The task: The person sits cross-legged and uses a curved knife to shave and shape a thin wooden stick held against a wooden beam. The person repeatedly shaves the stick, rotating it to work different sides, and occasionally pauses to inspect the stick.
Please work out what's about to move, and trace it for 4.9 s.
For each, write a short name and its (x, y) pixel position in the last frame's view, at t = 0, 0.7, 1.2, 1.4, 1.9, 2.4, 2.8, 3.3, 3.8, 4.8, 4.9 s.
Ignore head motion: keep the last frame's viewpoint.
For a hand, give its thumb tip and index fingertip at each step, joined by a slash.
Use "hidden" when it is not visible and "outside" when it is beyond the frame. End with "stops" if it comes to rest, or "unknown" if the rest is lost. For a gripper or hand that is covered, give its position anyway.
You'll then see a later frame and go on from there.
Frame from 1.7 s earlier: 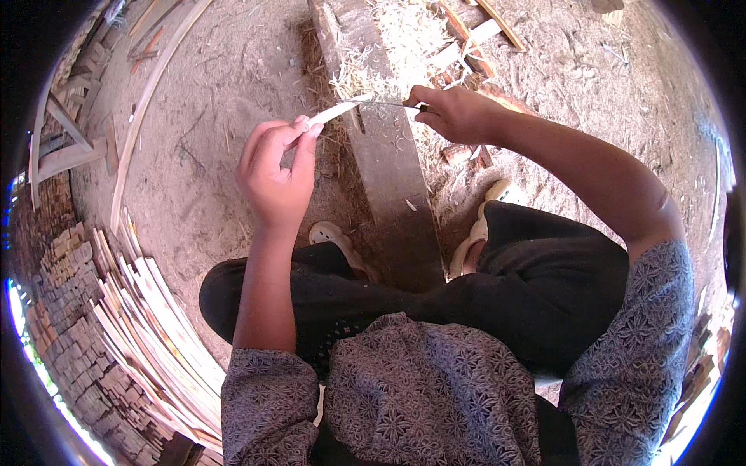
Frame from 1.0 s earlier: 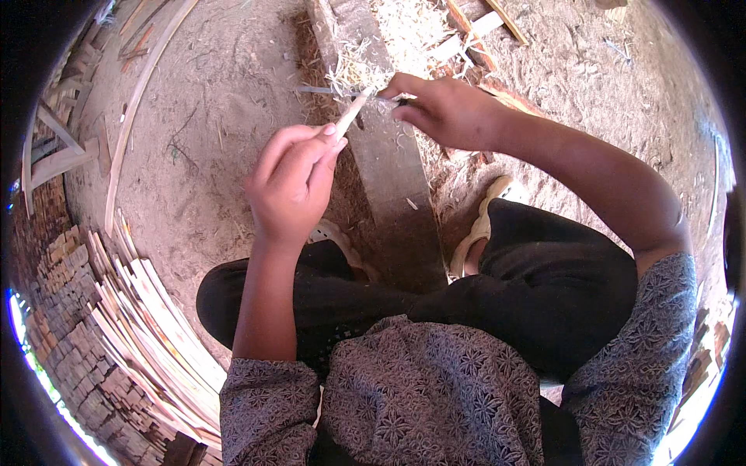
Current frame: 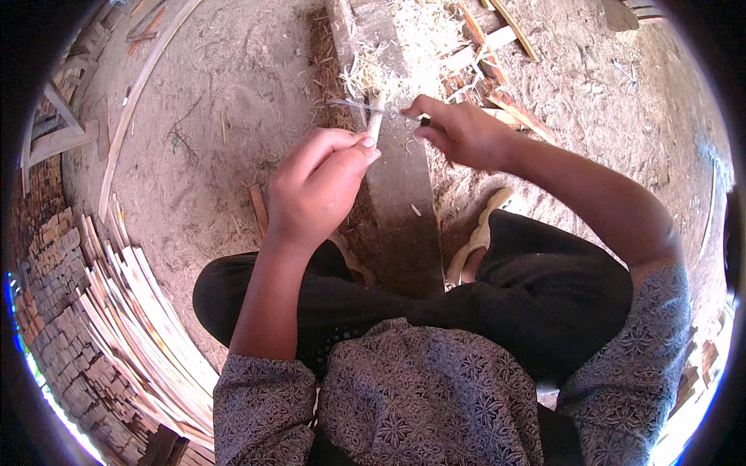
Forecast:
thin wooden stick: (375, 120) (375, 123) (367, 115) (369, 116) (362, 115) (361, 114) (360, 112) (363, 115) (366, 110) (356, 107) (356, 107)
curved knife: (390, 112) (426, 106) (417, 92) (393, 104) (388, 106) (395, 106) (370, 107) (395, 103) (422, 98) (432, 84) (417, 84)
left hand: (366, 154)/(370, 146) (365, 162)/(366, 154) (348, 141)/(340, 138) (352, 139)/(341, 136) (345, 135)/(334, 133) (342, 133)/(330, 131) (344, 131)/(333, 128) (348, 133)/(339, 128) (350, 132)/(340, 127) (333, 130)/(322, 125) (333, 131)/(322, 126)
right hand: (425, 128)/(419, 113) (438, 114)/(434, 104) (426, 108)/(425, 94) (412, 123)/(408, 109) (412, 123)/(408, 108) (419, 127)/(411, 111) (407, 121)/(402, 105) (423, 121)/(418, 105) (433, 111)/(431, 101) (447, 100)/(444, 87) (428, 99)/(425, 87)

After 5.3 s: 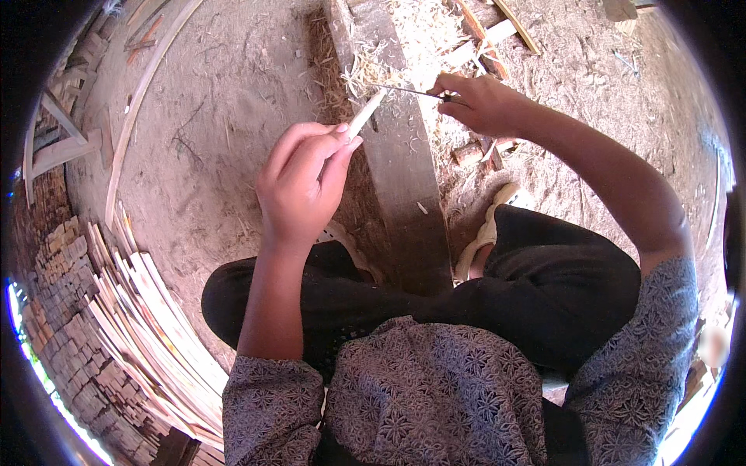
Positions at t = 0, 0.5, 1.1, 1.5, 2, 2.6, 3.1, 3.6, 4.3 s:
thin wooden stick: (365, 113) (365, 112) (368, 117) (369, 116) (378, 117) (381, 127) (380, 136) (378, 135) (383, 140)
curved knife: (423, 93) (431, 82) (384, 111) (388, 107) (406, 101) (405, 123) (401, 125) (408, 125) (409, 128)
left hand: (349, 142)/(343, 136) (342, 143)/(337, 134) (352, 146)/(352, 135) (355, 142)/(355, 132) (370, 142)/(369, 127) (376, 166)/(392, 160) (382, 167)/(398, 180) (389, 156)/(408, 174) (389, 156)/(402, 176)
right hand: (441, 108)/(436, 94) (444, 102)/(441, 88) (418, 120)/(410, 106) (420, 123)/(415, 108) (425, 116)/(422, 104) (432, 137)/(425, 126) stops

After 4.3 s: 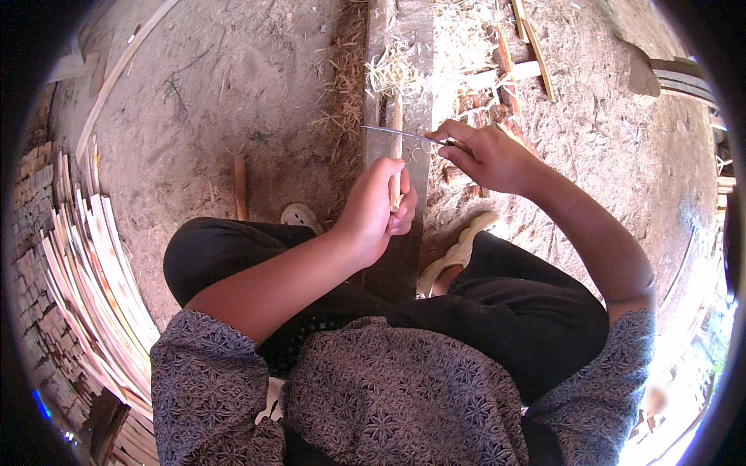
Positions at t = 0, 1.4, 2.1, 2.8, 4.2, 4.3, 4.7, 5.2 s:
curved knife: (421, 136) (406, 120) (393, 132) (412, 118) (436, 107) (433, 104) (421, 135) (398, 130)
left hand: (398, 160)/(405, 182) (399, 159)/(401, 175) (404, 160)/(404, 172) (407, 172)/(400, 182) (392, 158)/(395, 173) (394, 157)/(397, 173) (402, 162)/(404, 179) (393, 160)/(399, 176)
right hand: (442, 153)/(434, 139) (436, 139)/(430, 126) (425, 144)/(419, 130) (438, 134)/(431, 119) (448, 121)/(447, 108) (452, 121)/(452, 107) (446, 153)/(438, 137) (431, 143)/(422, 126)

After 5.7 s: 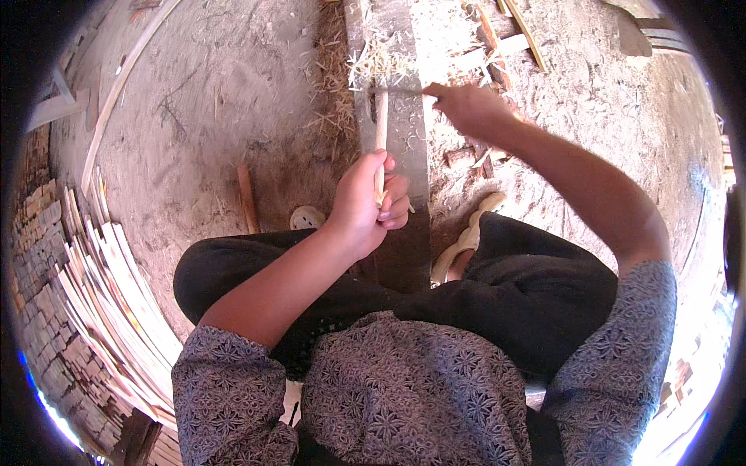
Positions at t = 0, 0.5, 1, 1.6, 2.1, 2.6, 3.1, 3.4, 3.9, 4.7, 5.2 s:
curved knife: (411, 90) (423, 84) (403, 103) (435, 104) (438, 84) (391, 116) (389, 119) (407, 94) (396, 112) (392, 109) (421, 87)
right hand: (439, 109)/(434, 94) (444, 104)/(439, 87) (428, 118)/(418, 102) (444, 125)/(434, 111) (446, 107)/(438, 94) (422, 132)/(413, 117) (424, 121)/(414, 102) (430, 113)/(420, 97) (429, 123)/(417, 104) (427, 112)/(416, 99) (436, 103)/(429, 90)

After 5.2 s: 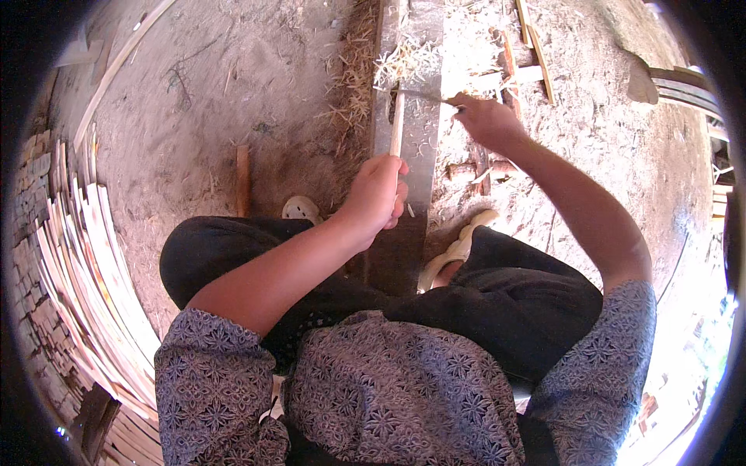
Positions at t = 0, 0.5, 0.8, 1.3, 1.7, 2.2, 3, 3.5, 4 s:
thin wooden stick: (396, 137) (397, 138) (398, 119) (463, 86) (530, 97) (395, 144) (441, 201) (511, 184) (534, 167)
curved knife: (438, 99) (450, 77) (467, 56) (551, 2) (667, 55) (549, 72) (484, 110) (551, 114) (577, 109)
left hand: (395, 159)/(405, 172) (399, 168)/(402, 181) (402, 160)/(401, 170) (433, 183)/(429, 151) (384, 197)/(383, 144) (309, 96)/(335, 74) (311, 121)/(361, 94) unknown
right hand: (449, 116)/(444, 103) (460, 102)/(460, 90) (471, 85)/(465, 92) (516, 55)/(507, 51) (624, 83)/(603, 93) (507, 145)/(524, 130) (458, 233)/(482, 201) (512, 200)/(533, 171) (535, 178)/(558, 166)

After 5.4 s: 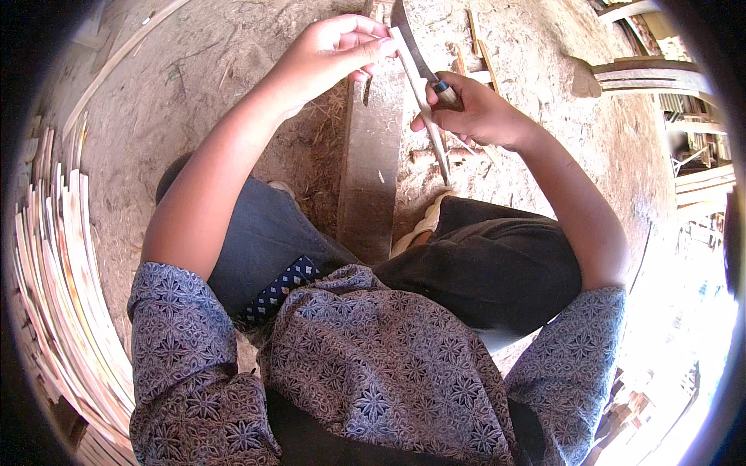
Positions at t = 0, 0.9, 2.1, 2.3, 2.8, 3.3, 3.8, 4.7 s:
thin wooden stick: (424, 105) (365, 78) (384, 65) (386, 62) (364, 56) (377, 55) (381, 64) (377, 101)
curved knife: (418, 61) (448, 40) (451, 88) (444, 91) (413, 90) (400, 90) (411, 86) (385, 111)
left hand: (383, 50)/(389, 41) (360, 47)/(361, 41) (383, 42)/(393, 30) (383, 40)/(381, 33) (350, 49)/(338, 47) (364, 49)/(349, 50) (368, 64)/(354, 63) (358, 123)/(347, 117)
right hand: (433, 116)/(435, 105) (440, 74)/(447, 76) (465, 116)/(460, 115) (463, 111)/(460, 110) (438, 108)/(423, 93) (417, 107)/(405, 92) (428, 107)/(419, 91) (408, 132)/(402, 120)

